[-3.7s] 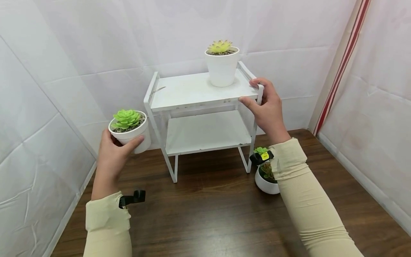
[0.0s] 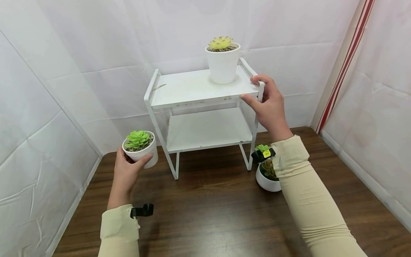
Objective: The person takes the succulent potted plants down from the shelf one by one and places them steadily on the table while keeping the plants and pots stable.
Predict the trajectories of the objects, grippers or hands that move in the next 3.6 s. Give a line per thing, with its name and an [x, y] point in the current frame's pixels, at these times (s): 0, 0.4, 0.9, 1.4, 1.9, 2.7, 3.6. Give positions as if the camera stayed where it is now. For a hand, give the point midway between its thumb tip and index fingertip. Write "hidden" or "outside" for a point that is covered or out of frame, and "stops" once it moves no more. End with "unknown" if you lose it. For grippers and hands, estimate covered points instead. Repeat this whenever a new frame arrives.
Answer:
green succulent in white pot: [141, 150] [143, 152] [144, 154] [145, 156] [147, 158] [151, 164] [153, 168]

